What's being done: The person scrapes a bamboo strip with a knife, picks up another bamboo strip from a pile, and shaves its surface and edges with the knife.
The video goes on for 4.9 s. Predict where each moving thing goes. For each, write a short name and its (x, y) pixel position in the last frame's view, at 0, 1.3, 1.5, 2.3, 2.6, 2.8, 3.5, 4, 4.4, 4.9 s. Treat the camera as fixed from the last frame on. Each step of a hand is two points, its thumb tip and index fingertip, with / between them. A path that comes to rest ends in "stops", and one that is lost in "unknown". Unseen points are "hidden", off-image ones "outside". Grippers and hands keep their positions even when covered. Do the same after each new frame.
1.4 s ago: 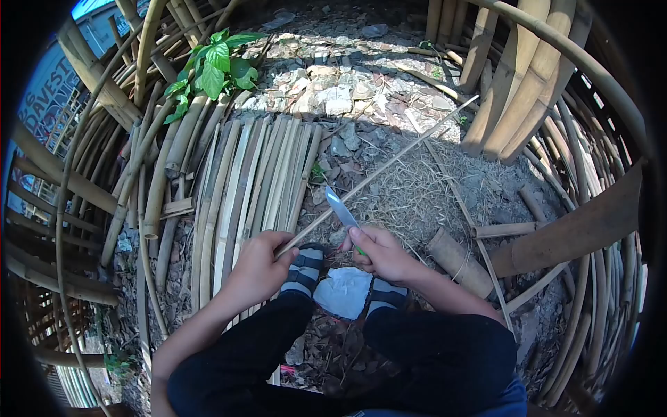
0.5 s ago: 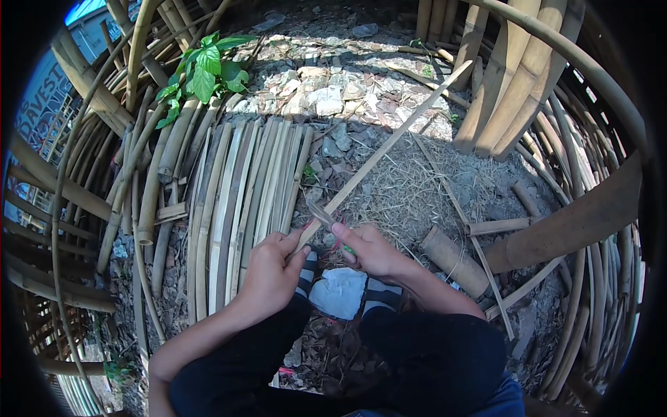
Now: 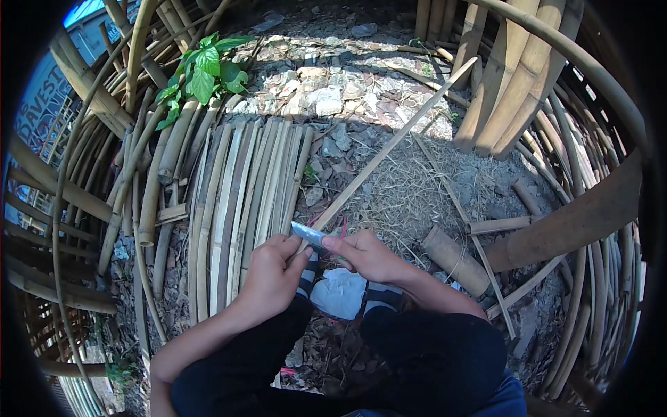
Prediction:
knife with green handle: (322, 241) (365, 195) (332, 232) (356, 216) (369, 202) (362, 211) (408, 173) (467, 160) (461, 169) (408, 184)
long flat bamboo strip: (379, 157) (367, 160) (379, 163) (389, 174) (385, 166) (381, 168) (374, 169) (394, 185) (391, 215) (382, 204)
left hand: (307, 253)/(299, 252) (292, 258)/(293, 250) (298, 261)/(298, 248) (296, 271)/(295, 262) (293, 267)/(293, 260) (292, 267)/(290, 262) (287, 270)/(287, 268) (280, 283)/(282, 280) (280, 277)/(281, 276) (339, 250)/(340, 264)
right hand: (327, 239)/(349, 269) (366, 198)/(380, 234) (339, 232)/(361, 262) (360, 209)/(385, 244) (373, 198)/(394, 233) (367, 204)/(389, 238) (410, 165)/(423, 200) (464, 154)/(448, 172) (447, 165)/(443, 182) (392, 187)/(384, 211)

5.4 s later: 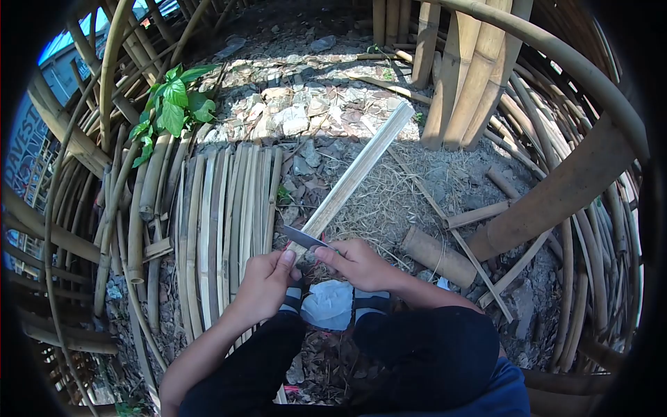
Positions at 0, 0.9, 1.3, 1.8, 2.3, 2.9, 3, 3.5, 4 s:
knife with green handle: (312, 244) (318, 250) (321, 246) (319, 251) (335, 238) (351, 216) (351, 218) (420, 174) (331, 235)
long flat bamboo strip: (331, 206) (331, 217) (330, 218) (330, 226) (324, 227) (318, 222) stops
left hand: (290, 250)/(294, 277) (285, 257)/(283, 287) (282, 262)/(280, 289) (280, 265)/(277, 294) (275, 268)/(273, 299) (269, 269)/(268, 300) stops
right hand: (318, 249)/(333, 271) (325, 250)/(337, 273) (330, 248)/(348, 265) (331, 245)/(354, 270) (343, 237)/(359, 257) (358, 217)/(374, 238) (359, 218)/(377, 238) (425, 174)/(417, 204) (336, 238)/(338, 263)

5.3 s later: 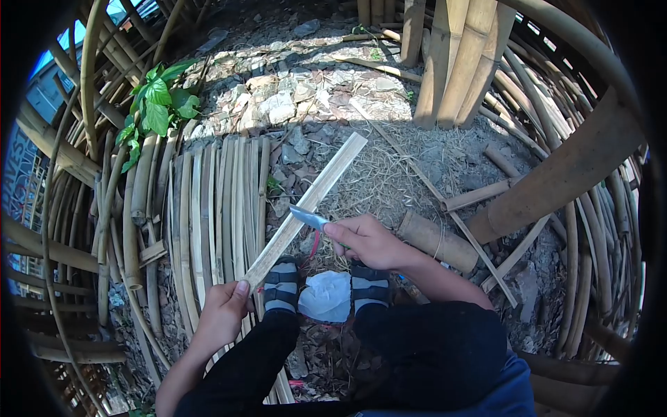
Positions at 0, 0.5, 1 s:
knife with green handle: (321, 224) (345, 191) (333, 206)
right hand: (329, 223)/(341, 251) (351, 193)/(357, 218) (340, 210)/(355, 233)

